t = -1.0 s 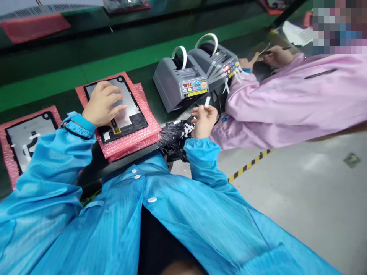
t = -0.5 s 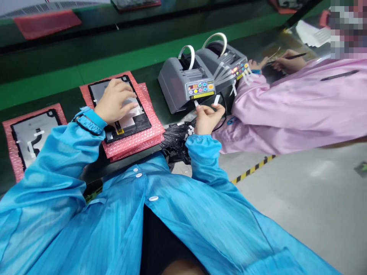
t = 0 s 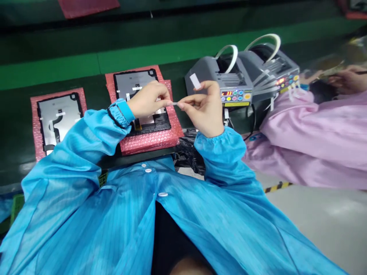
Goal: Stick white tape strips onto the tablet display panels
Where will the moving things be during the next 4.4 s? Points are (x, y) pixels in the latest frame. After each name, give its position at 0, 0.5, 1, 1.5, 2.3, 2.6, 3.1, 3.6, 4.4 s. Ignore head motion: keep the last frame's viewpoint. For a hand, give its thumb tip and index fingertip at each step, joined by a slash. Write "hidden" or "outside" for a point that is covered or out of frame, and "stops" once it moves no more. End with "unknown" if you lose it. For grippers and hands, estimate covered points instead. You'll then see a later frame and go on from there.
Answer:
tablet display panel on pink bubble wrap: (142, 103) (142, 103) (142, 103) (142, 103) (142, 103) (142, 103) (142, 103) (142, 103) (68, 126)
short white tape strip: (217, 93) (183, 74) (175, 79) (172, 81) (163, 91) (161, 93) (160, 94) (159, 98) (81, 122)
short white tape strip: (175, 103) (166, 98) (163, 102) (162, 103) (161, 100) (161, 100) (161, 100) (161, 100) (86, 123)
left hand: (174, 104)/(166, 106) (163, 97)/(156, 101) (159, 99)/(154, 103) (158, 100)/(152, 100) (159, 91)/(155, 98) (159, 93)/(153, 97) (157, 97)/(154, 96) (113, 97)/(113, 104) (39, 128)/(39, 126)

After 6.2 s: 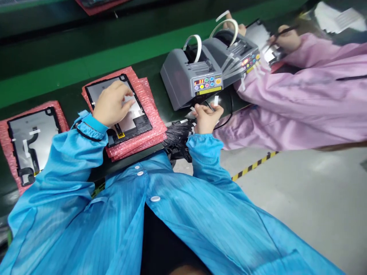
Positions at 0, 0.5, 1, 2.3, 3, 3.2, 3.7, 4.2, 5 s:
nearly empty white tape roll: (193, 49) (193, 49) (193, 49) (193, 51) (205, 84) (209, 95) (220, 121) hidden hidden
short white tape strip: (216, 100) (255, 66) hidden hidden hidden hidden hidden hidden hidden
left hand: (132, 102)/(132, 99) (145, 101)/(145, 100) (160, 81)/(161, 79) (181, 92)/(179, 69) (189, 88)/(180, 71) (185, 84)/(186, 65) (175, 85)/(170, 76) (168, 85)/(167, 72) outside
right hand: (197, 103)/(210, 107) (222, 83)/(240, 76) (210, 65)/(222, 38) (188, 36)/(194, 34) unknown

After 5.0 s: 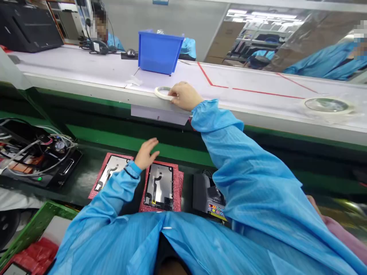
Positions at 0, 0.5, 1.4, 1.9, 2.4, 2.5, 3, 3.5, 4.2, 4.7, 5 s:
full white tape roll: (165, 93) (213, 158) (228, 176) (222, 182) (220, 183) (220, 183) (217, 184) (217, 183) (222, 182) stops
left hand: (158, 151)/(159, 140) (208, 145)/(205, 144) (219, 169)/(226, 170) (216, 176)/(219, 176) (216, 179)/(219, 178) (215, 180)/(220, 178) (216, 180)/(220, 178) (213, 181)/(219, 177) (210, 179)/(218, 175) (211, 181)/(216, 177) (215, 193)/(216, 186)
right hand: (167, 103)/(166, 100) (221, 173)/(223, 153) (246, 198)/(240, 198) (234, 200)/(229, 202) (223, 202)/(221, 204) (221, 202)/(220, 203) (219, 203)/(217, 201) (214, 208)/(216, 201) (217, 201)/(213, 202) (215, 210)/(213, 198) (215, 209)/(214, 197)

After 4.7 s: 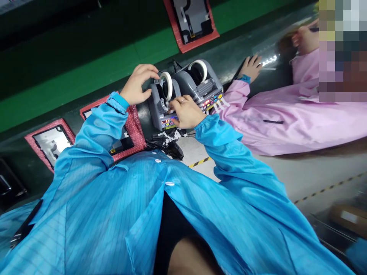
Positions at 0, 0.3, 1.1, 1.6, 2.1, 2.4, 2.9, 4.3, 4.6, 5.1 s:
full white tape roll: (166, 86) (166, 86) (165, 88) (163, 87) (162, 87) (160, 86) (162, 87) (172, 67) stops
left hand: (154, 93)/(158, 82) (161, 108)/(162, 96) (170, 113)/(164, 102) (172, 111)/(168, 102) (172, 109)/(161, 89) (171, 107)/(159, 83) (156, 97)/(159, 73) (108, 164)/(110, 162) (105, 160)/(107, 160) (96, 155)/(97, 156)
right hand: (169, 120)/(167, 108) (170, 119)/(167, 106) (164, 75)/(169, 87) (158, 86)/(165, 90) (161, 90)/(168, 88) (166, 103)/(174, 92) (162, 85)/(163, 85) (182, 121)/(182, 111) (183, 118)/(182, 111) (183, 118)/(181, 112)

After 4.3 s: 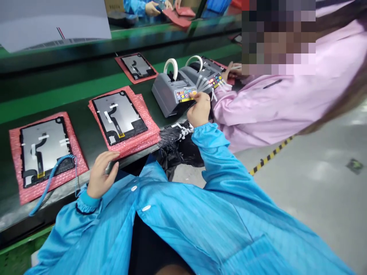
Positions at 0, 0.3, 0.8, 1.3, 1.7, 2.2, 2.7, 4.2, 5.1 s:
tablet display panel on pink bubble wrap: (137, 66) (137, 66) (137, 66) (137, 66) (137, 66) (137, 66) (137, 66) (92, 71) (129, 50)
left hand: (118, 161)/(121, 156) (113, 155)/(117, 154) (102, 148)/(105, 148) (106, 150)/(108, 149) (108, 147)/(111, 147) (113, 144)/(116, 144) (118, 143)/(122, 143) (86, 72)/(82, 76) (109, 107)/(98, 106)
right hand: (193, 109)/(190, 98) (193, 106)/(190, 98) (193, 105)/(190, 99) (194, 104)/(192, 98) (193, 101)/(190, 97) stops

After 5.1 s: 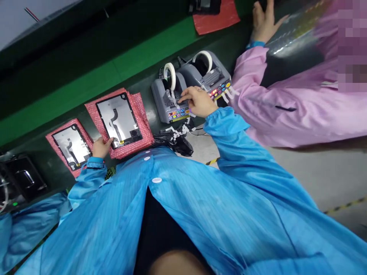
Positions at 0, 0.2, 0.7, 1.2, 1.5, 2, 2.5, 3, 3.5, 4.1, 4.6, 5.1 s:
tablet display panel on pink bubble wrap: (119, 120) (120, 116) (115, 107) stops
left hand: (112, 138)/(105, 143) (108, 133)/(101, 140) (117, 124)/(113, 127) (150, 106)/(149, 105) (158, 102)/(160, 96) (167, 74)/(171, 66) (171, 68)/(175, 65) (168, 79)/(177, 56) (174, 101)/(178, 63) (181, 98)/(171, 56) (166, 96)/(147, 60) (123, 114)/(100, 90)
right hand: (191, 105)/(178, 98) (188, 104)/(176, 97) (182, 104)/(174, 98) (183, 106)/(175, 100) (181, 103)/(175, 100) (184, 105)/(175, 98) (181, 99)/(174, 94) (186, 107)/(177, 98) (182, 106)/(176, 97) (194, 95)/(194, 81) (178, 110)/(189, 89) (181, 110)/(187, 87)

